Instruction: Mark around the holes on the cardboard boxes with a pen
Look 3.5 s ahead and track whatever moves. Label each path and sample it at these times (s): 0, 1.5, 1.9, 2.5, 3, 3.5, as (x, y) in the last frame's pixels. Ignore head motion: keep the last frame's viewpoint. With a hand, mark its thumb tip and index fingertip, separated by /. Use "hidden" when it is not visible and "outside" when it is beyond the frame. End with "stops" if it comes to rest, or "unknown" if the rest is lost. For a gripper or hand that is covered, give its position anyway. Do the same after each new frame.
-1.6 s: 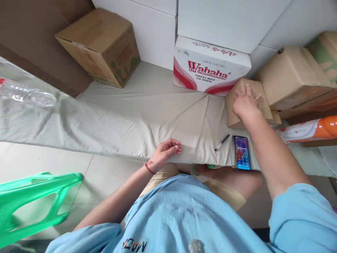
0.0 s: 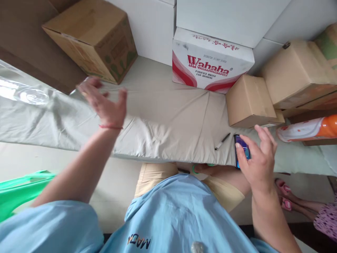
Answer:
cardboard coconut box with green print: (94, 41) (174, 118) (195, 131) (193, 134) (171, 130) (178, 131)
left hand: (131, 94)/(101, 81) (144, 115)/(142, 112) unknown
right hand: (238, 145)/(236, 136) (218, 148)/(224, 135) (225, 137)/(227, 126) (221, 148)/(227, 135) (199, 179)/(218, 164) (206, 181)/(218, 174)

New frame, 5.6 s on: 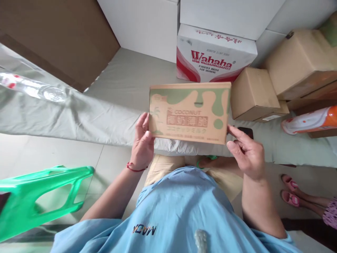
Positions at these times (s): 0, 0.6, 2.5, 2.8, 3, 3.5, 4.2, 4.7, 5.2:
cardboard coconut box with green print: (190, 112) (196, 108) hidden (218, 120) (213, 112) (211, 112) stops
pen: hidden hidden hidden hidden hidden hidden (227, 56) (221, 58) (219, 59)
left hand: (149, 132)/(147, 115) (153, 126)/(157, 116) unknown

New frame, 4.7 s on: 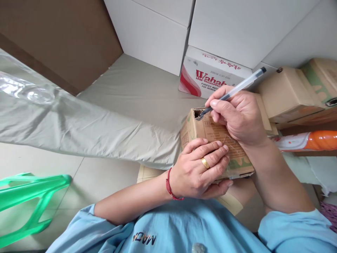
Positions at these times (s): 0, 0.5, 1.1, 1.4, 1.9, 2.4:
pen: (232, 93) (230, 93) (235, 89) (237, 87) (231, 89) (239, 88)
right hand: (207, 98)/(210, 108) (204, 103)/(211, 112) (211, 95)/(214, 107) (210, 91)/(210, 101) (204, 96)/(209, 102) (212, 92)/(212, 102)

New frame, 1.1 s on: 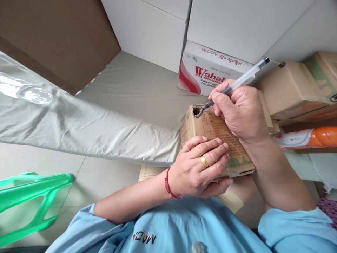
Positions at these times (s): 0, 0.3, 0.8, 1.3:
right hand: (209, 91)/(213, 104) (208, 88)/(209, 98) (202, 92)/(208, 99) (211, 88)/(212, 99)

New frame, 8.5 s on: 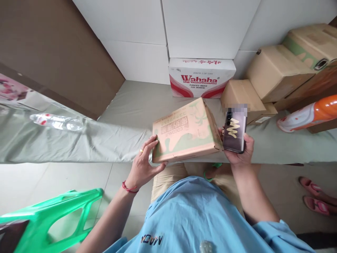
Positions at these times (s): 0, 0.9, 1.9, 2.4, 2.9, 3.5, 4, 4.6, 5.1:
cardboard coconut box with green print: (186, 131) (193, 124) hidden (193, 131) (153, 134) (156, 137) (98, 84) (109, 78) (110, 81)
smartphone: (235, 129) hidden hidden (259, 139) (239, 144) (221, 137) stops
left hand: (165, 161)/(159, 143) (196, 162)/(190, 148) unknown
right hand: (242, 132)/(229, 125) (217, 148)/(238, 116) (186, 144)/(210, 118) (248, 142)/(269, 136) (237, 148)/(252, 144) (220, 141)/(223, 137) (211, 145)/(211, 139) (212, 144)/(211, 140) (229, 135)/(242, 129)

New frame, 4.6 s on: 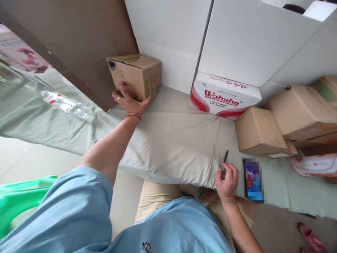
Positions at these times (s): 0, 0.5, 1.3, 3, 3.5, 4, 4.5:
small plain cardboard box: (260, 131) (260, 131) (279, 132) (212, 180) (215, 173) (216, 169) (212, 177)
left hand: (153, 99)/(120, 85) (150, 113)/(142, 107) (156, 116)/(154, 112) (180, 159)/(180, 162) (183, 166)/(182, 159) (174, 164)/(181, 158) (178, 170)/(180, 161)
right hand: (221, 169)/(221, 164) (243, 166)/(259, 163) (303, 164)/(301, 151) (248, 184)/(245, 166) (255, 180)/(245, 171) (254, 178)/(246, 165) (252, 186)/(248, 170)

